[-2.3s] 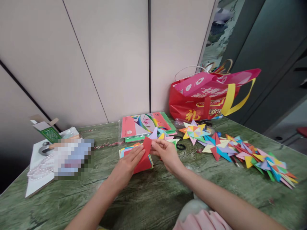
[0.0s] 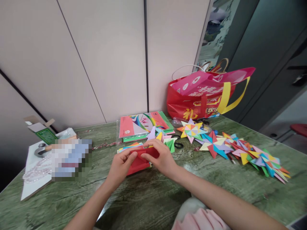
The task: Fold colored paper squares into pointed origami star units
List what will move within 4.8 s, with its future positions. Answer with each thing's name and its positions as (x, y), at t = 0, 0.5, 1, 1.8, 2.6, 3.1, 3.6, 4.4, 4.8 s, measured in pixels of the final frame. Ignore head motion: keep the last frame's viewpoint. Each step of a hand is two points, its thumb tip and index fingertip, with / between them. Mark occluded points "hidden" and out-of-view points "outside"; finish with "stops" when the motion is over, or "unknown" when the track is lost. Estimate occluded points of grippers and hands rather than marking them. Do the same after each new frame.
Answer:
red paper square: (142, 154) (140, 156) (145, 149) (147, 148) (133, 143) (162, 122) (131, 142) (134, 150) (137, 157)
white and pink plush toy: (202, 220) (202, 220) (202, 220) (202, 220) (210, 212) (204, 215) (196, 219) (182, 226) (182, 226)
left hand: (138, 153)/(142, 147) (139, 154)/(142, 153) (93, 141)/(83, 133) (107, 140)/(99, 133) (132, 147)/(134, 146) (157, 129)/(158, 130) (131, 149)/(131, 145) (133, 155)/(134, 149) (139, 161)/(140, 151)
right hand: (143, 155)/(143, 147) (145, 155)/(143, 143) (147, 152)/(144, 146) (146, 151)/(144, 141) (137, 217)/(117, 205) outside unknown

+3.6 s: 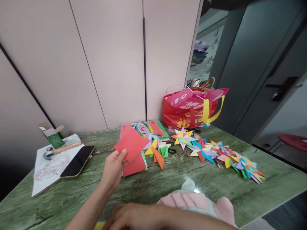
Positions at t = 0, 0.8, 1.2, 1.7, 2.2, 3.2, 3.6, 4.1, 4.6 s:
red paper square: (131, 144) (133, 151) (135, 158) (140, 152) (139, 152) (137, 153) stops
white and pink plush toy: (184, 212) (171, 215) stops
left hand: (131, 149)/(131, 147) (132, 155)/(133, 151) (137, 161)/(138, 153) (137, 159)/(138, 153) (137, 159)/(138, 154) (138, 160)/(137, 153) (138, 161)/(139, 157) (139, 161)/(140, 156) (137, 159)/(137, 157)

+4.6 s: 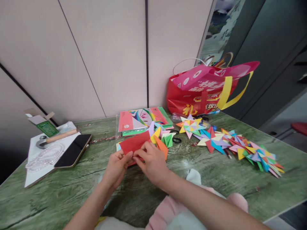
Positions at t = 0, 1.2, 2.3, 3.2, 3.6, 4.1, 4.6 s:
red paper square: (134, 142) (137, 144) (134, 141) (124, 139) (138, 157) (134, 163) (132, 166)
left hand: (136, 152)/(136, 149) (136, 151)/(136, 150) (133, 150)/(132, 147) (127, 148)/(126, 146) (139, 160)/(141, 157) (132, 149)/(133, 156) (131, 152)/(131, 160)
right hand: (135, 157)/(135, 158) (134, 155)/(135, 155) (134, 153)/(135, 153) (149, 141)/(150, 140) (142, 150)/(138, 142) (143, 150)/(139, 147) (142, 160)/(131, 157)

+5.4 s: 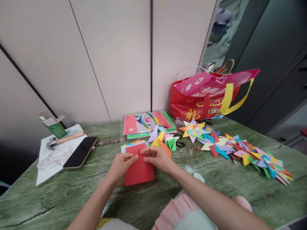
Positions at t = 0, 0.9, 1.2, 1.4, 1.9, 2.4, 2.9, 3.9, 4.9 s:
red paper square: (139, 169) (140, 171) (141, 171) (141, 171) (143, 173) (144, 172) (146, 175) (143, 170) (130, 160)
right hand: (143, 160)/(141, 154) (145, 162)/(139, 158) (145, 161)/(139, 157) (143, 162)/(139, 157) (143, 163)/(139, 157) (143, 155)/(141, 156) (142, 155)/(143, 159) (143, 155)/(143, 158) (149, 150)/(149, 153)

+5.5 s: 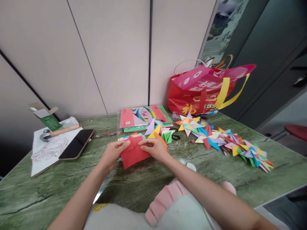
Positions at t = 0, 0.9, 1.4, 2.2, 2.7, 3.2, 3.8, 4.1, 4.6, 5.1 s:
red paper square: (134, 152) (135, 153) (137, 147) (138, 138) (138, 137) (138, 133) (138, 134) (138, 135) stops
left hand: (131, 143)/(134, 143) (134, 146)/(135, 147) (131, 143)/(127, 133) (132, 145)/(133, 140) (131, 145)/(133, 142) (133, 144)/(132, 142) (133, 143)/(131, 134) (133, 143)/(133, 138) stops
right hand: (140, 148)/(138, 146) (139, 150)/(138, 146) (145, 142)/(144, 138) (147, 143)/(144, 139) (142, 145)/(141, 142) (142, 142)/(143, 143) (142, 142)/(143, 138) (142, 143)/(142, 139) (142, 143)/(142, 140) (140, 145)/(142, 140)

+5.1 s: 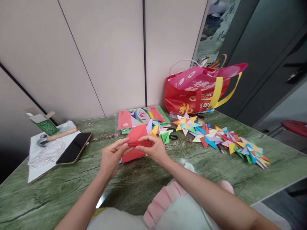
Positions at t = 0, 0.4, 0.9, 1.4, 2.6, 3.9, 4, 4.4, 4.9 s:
left hand: (129, 145)/(129, 139) (130, 146)/(131, 138) (129, 145)/(130, 139) (132, 149)/(132, 141) (132, 149)/(132, 140) (134, 150)/(134, 144) (134, 150)/(134, 145) (135, 151)/(136, 146) (137, 152)/(137, 147)
right hand: (137, 147)/(139, 142) (138, 144)/(140, 143) (138, 144)/(140, 142) (136, 148)/(139, 144) (137, 146)/(140, 141) (138, 145)/(142, 137) (138, 145)/(142, 143) stops

